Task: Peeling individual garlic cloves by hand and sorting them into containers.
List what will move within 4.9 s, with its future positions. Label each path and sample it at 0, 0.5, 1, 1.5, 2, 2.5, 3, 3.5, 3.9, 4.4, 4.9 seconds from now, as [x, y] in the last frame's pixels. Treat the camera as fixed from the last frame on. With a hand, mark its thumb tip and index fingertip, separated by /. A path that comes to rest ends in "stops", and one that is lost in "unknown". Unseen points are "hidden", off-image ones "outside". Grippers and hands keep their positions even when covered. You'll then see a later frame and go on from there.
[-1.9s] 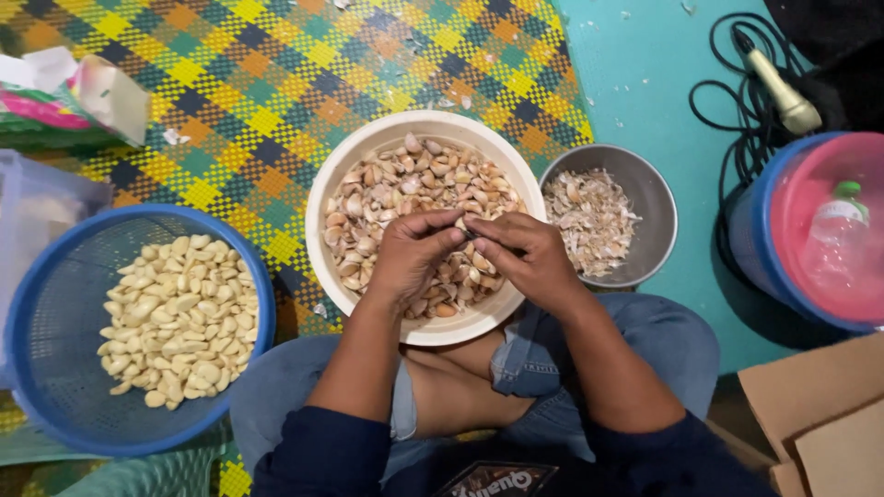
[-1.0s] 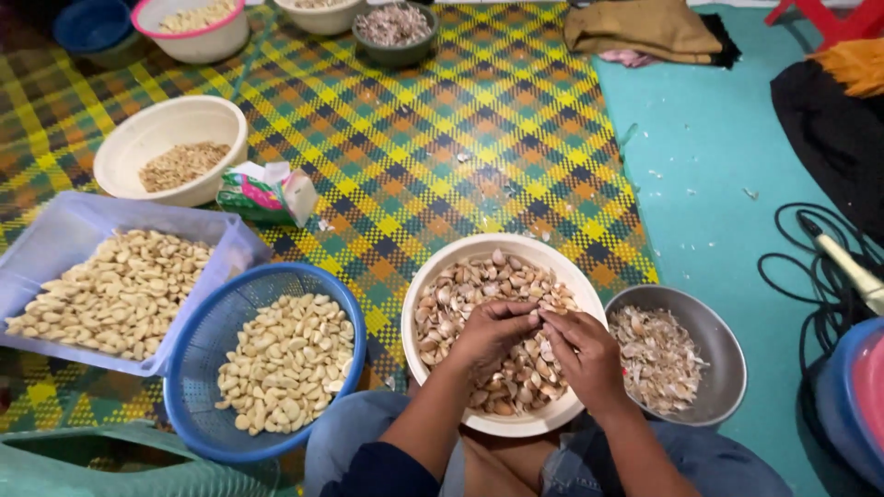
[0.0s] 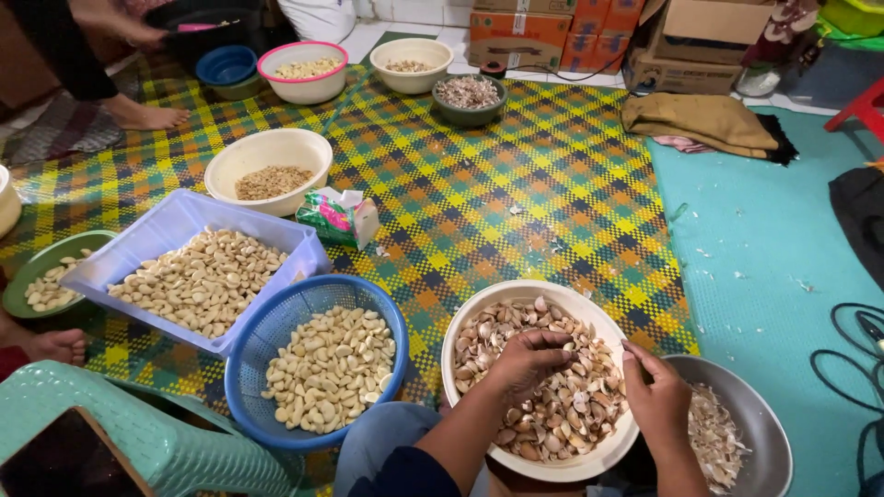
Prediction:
small knife with red-tipped handle: [641, 367] [679, 369] [675, 369] [611, 375] [601, 377] [603, 376] [602, 374] [608, 373] [609, 373] [605, 373] [603, 377]
left hand: [563, 355]/[566, 340] [556, 343]/[561, 332] [559, 346]/[563, 336] [567, 355]/[570, 346] [566, 353]/[569, 346] [569, 355]/[571, 349] [571, 359]/[575, 348] [581, 357]/[573, 344] [576, 351]/[568, 340] [576, 349]/[569, 341] [566, 352]/[563, 346]
right hand: [629, 363]/[629, 345] [663, 361]/[667, 363] [660, 360]/[669, 369] [596, 368]/[590, 351] [585, 370]/[582, 351] [586, 370]/[581, 350] [584, 370]/[580, 348] [583, 363]/[583, 351] [589, 361]/[581, 357] [585, 364]/[581, 348] [586, 370]/[581, 349]

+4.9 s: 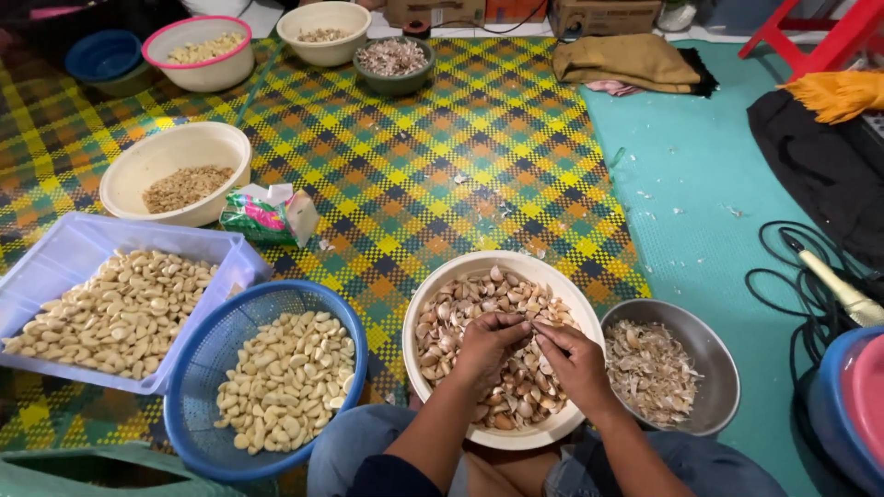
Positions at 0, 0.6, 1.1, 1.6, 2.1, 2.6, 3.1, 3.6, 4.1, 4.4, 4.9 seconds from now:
small knife with red-tipped handle: [557, 348] [564, 347] [572, 344] [564, 347] [564, 347] [564, 348] [561, 343] [560, 343] [563, 343] [561, 340] [584, 327]
right hand: [540, 343]/[534, 323] [545, 344]/[541, 325] [552, 339]/[548, 320] [546, 345]/[542, 324] [546, 345]/[540, 324] [545, 346]/[539, 326] [544, 342]/[537, 322] [544, 340]/[539, 320] [548, 341]/[543, 322] [544, 335]/[539, 324] [566, 316]/[564, 307]

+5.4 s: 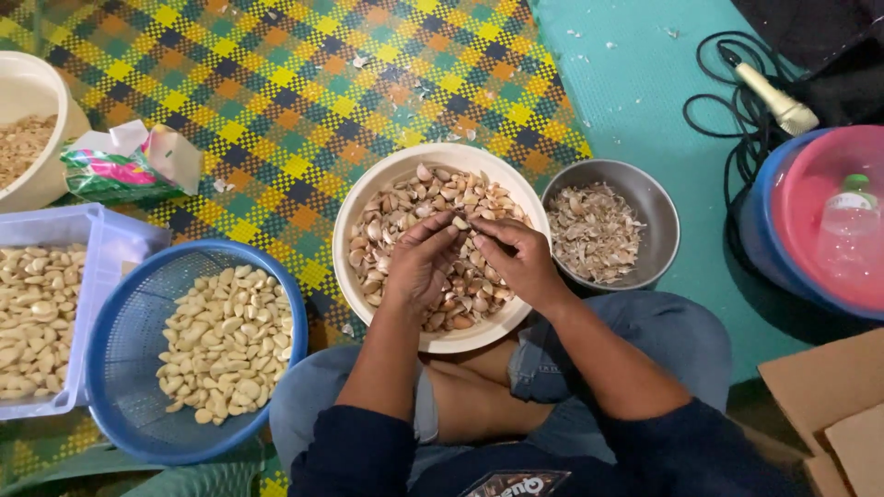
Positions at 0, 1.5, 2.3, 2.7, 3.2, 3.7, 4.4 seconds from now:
small knife with red-tipped handle: [499, 243] [496, 248] [522, 228] [516, 223] [514, 218] [630, 176] [632, 178]
garlic clove: [460, 222] [464, 228] [433, 224] hidden hidden hidden hidden
left hand: [453, 232]/[448, 217] [460, 229]/[451, 222] [437, 235]/[432, 216] [229, 265]/[223, 239] [295, 253]/[272, 233] [438, 267]/[427, 238] [399, 240]/[377, 215]
right hand: [473, 243]/[471, 226] [473, 245]/[468, 231] [497, 223]/[498, 210] [499, 216]/[498, 201] [500, 212]/[495, 197] [604, 171]/[612, 174] [617, 175]/[625, 155]

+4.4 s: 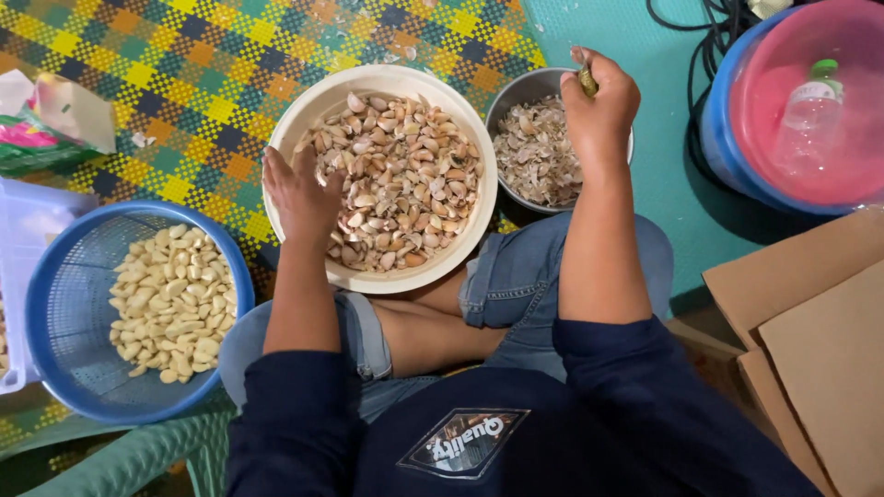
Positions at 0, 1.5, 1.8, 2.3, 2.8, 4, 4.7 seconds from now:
small knife with red-tipped handle: [587, 80] [581, 81] [570, 86] [513, 114] [444, 170] [392, 195] [401, 185]
left hand: [339, 176]/[309, 149] [412, 165]/[385, 128] [335, 166]/[294, 126] [326, 169]/[298, 133] [339, 168]/[310, 140] [371, 184]/[370, 165] [351, 178]/[348, 160]
right hand: [570, 79]/[578, 53] [552, 88]/[566, 91] [549, 85]/[559, 94] [497, 106]/[502, 109] [399, 180]/[387, 178] [372, 196]/[357, 170] [383, 185]/[369, 165]

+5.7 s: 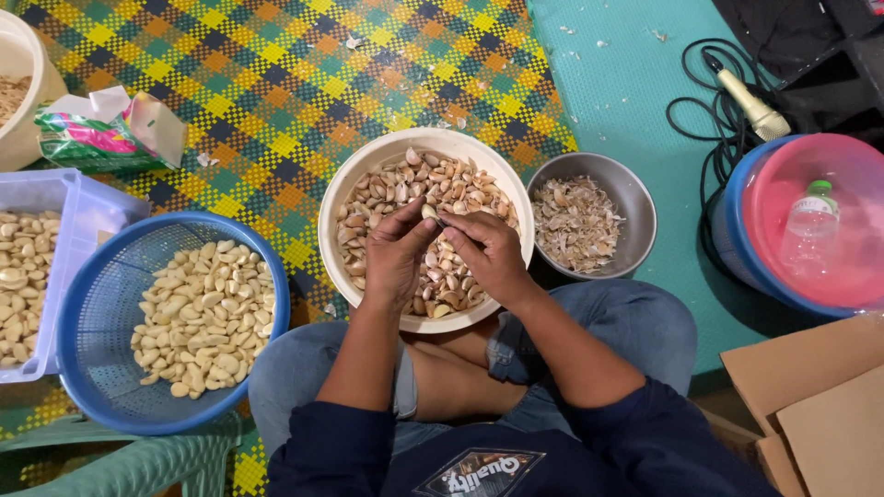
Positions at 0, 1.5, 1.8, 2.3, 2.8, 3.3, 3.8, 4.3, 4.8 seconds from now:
small knife with red-tipped handle: [467, 236] [482, 228] [471, 237] [469, 237] [469, 234] [473, 235] [470, 238] [469, 240] [479, 232]
left hand: [430, 226]/[417, 205] [420, 222]/[417, 199] [413, 219]/[410, 204] [420, 219]/[413, 206] [423, 220]/[416, 207] stops
right hand: [448, 231]/[441, 217] [463, 221]/[456, 212] [450, 232]/[445, 217] [449, 232]/[442, 217] [452, 227]/[444, 216] [452, 225]/[445, 215] [449, 229]/[442, 212] [449, 231]/[439, 215] [457, 223]/[450, 213]

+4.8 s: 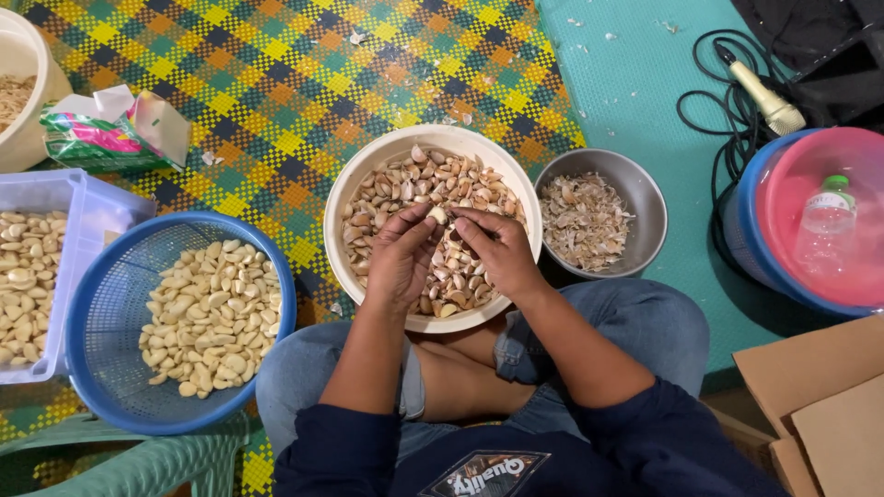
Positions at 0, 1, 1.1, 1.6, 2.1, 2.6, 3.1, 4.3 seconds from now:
small knife with red-tipped handle: [483, 231] [469, 241] [469, 241] [471, 238] [472, 239] [468, 240] [467, 239] [477, 233]
right hand: [460, 222]/[453, 212] [448, 235]/[442, 216] [449, 234]/[441, 216] [453, 228]/[444, 215] [450, 233]/[445, 217] [449, 237]/[441, 217] [449, 235]/[441, 218] [456, 227]/[452, 220]

